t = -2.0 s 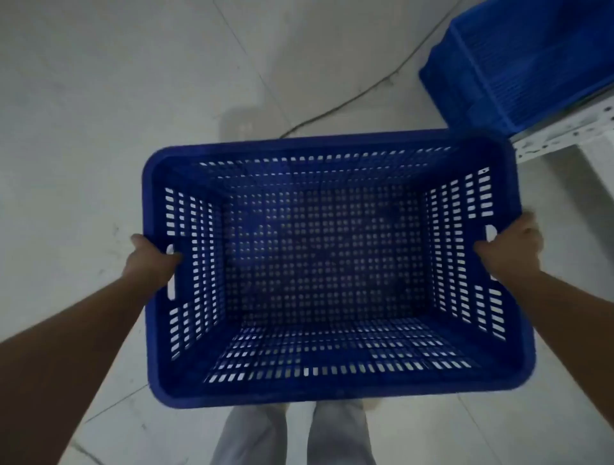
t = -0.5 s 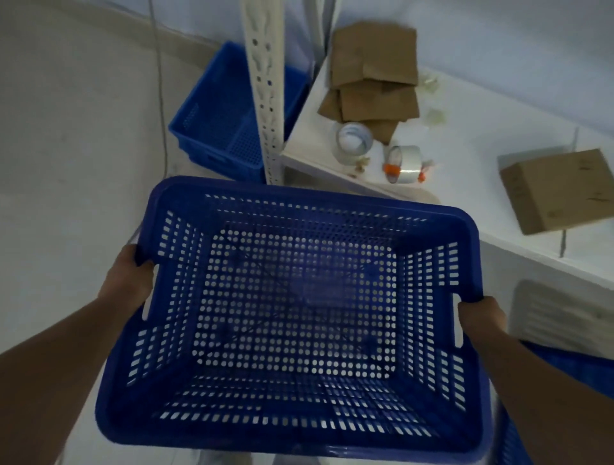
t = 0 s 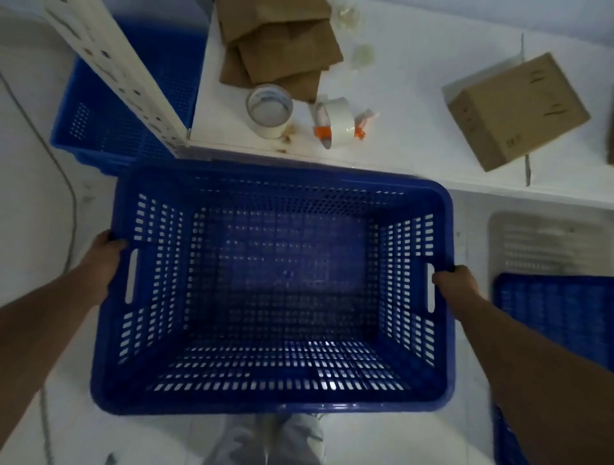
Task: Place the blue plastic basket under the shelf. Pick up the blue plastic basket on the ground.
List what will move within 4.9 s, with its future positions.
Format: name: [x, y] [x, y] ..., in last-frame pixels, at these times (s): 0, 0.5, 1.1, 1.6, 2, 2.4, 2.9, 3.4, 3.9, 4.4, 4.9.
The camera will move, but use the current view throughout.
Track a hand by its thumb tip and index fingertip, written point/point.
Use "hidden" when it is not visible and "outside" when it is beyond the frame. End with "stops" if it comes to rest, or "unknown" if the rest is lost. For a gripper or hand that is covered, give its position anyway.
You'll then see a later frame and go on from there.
blue perforated plastic basket: [278, 286] [281, 276] [300, 267] stops
right hand: [435, 279]/[442, 277] [429, 267]/[440, 260] [457, 294]/[452, 282] outside outside outside outside outside outside unknown

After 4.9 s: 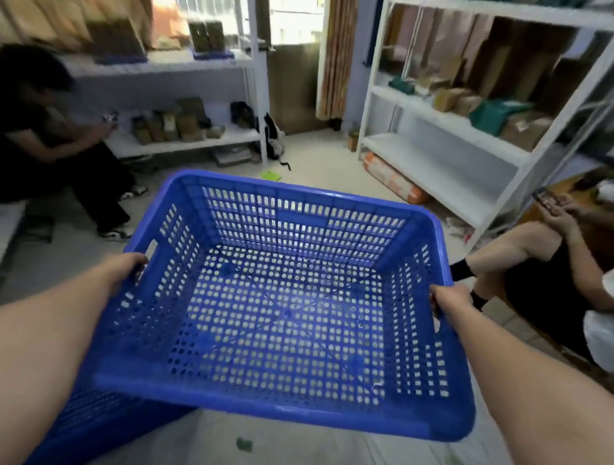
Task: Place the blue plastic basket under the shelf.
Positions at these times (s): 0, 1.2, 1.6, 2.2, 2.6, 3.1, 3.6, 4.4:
blue perforated plastic basket: [286, 302] outside hidden hidden outside outside hidden hidden
right hand: [431, 291]/[434, 294] outside outside outside outside outside outside outside

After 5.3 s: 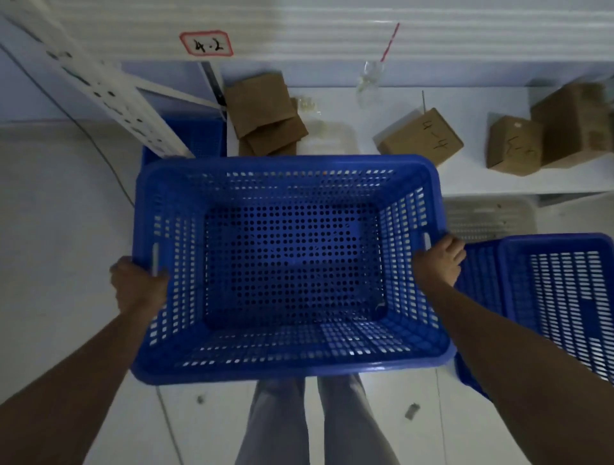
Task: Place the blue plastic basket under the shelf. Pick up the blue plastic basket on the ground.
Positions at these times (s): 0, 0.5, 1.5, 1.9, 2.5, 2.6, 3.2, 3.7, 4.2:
blue perforated plastic basket: [293, 267] [290, 265] [363, 420] stops
blue perforated plastic basket: [547, 312] [547, 312] [547, 312] [547, 312] [547, 312] [547, 312] [536, 323] [532, 329] outside
left hand: [170, 269]/[140, 272] [272, 354]/[262, 358] [582, 366]/[562, 378] outside outside outside [535, 264]/[546, 238] [548, 254]/[529, 244] outside
right hand: [422, 254]/[447, 241] [323, 347]/[332, 351] outside outside outside outside [577, 417]/[575, 424] [599, 433]/[593, 435] outside

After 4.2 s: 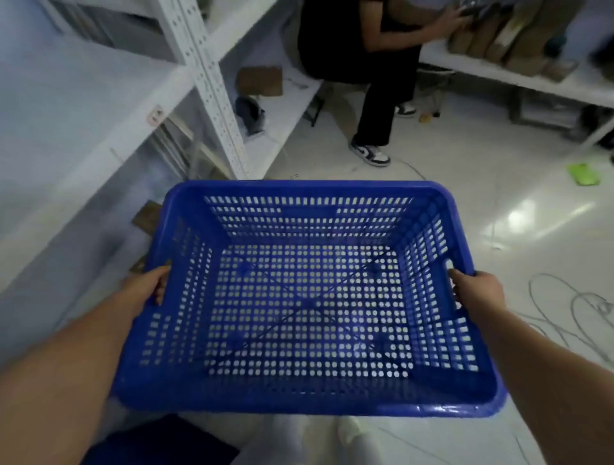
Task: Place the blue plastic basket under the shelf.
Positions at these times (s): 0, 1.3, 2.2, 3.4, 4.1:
blue perforated plastic basket: [309, 299] outside outside outside outside
right hand: [449, 270]/[450, 285] outside outside outside outside

